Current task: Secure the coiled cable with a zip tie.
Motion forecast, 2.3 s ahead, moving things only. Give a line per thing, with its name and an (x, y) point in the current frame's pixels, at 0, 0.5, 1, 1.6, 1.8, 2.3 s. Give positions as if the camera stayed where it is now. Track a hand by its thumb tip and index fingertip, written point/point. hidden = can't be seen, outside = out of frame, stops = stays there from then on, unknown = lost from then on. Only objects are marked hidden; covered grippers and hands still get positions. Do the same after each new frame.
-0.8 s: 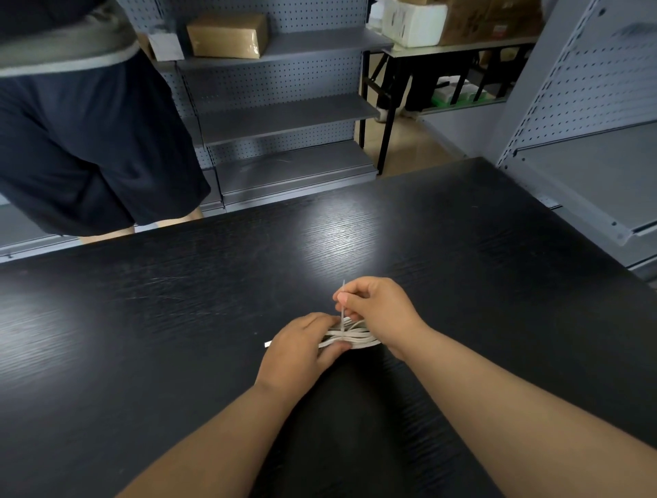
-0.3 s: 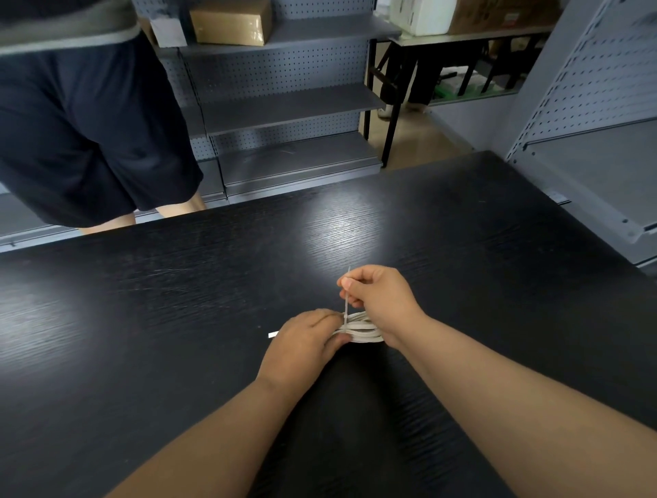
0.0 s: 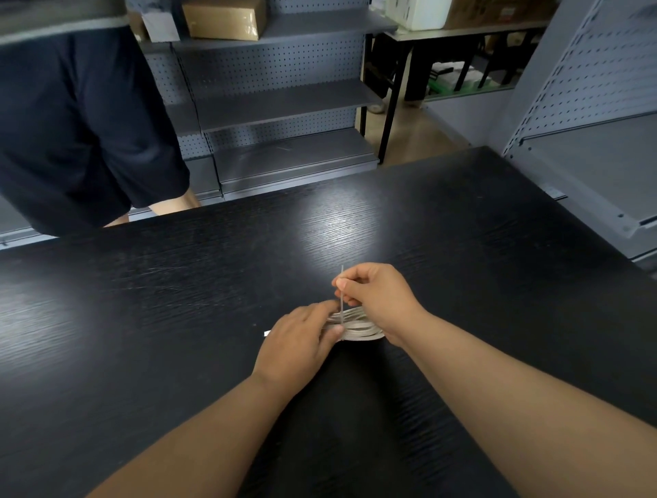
left hand: (347, 321)/(342, 299) (338, 309)/(343, 314) (343, 316)/(341, 321) (351, 335)/(337, 327) (347, 331)/(336, 329) (345, 340)/(333, 336)

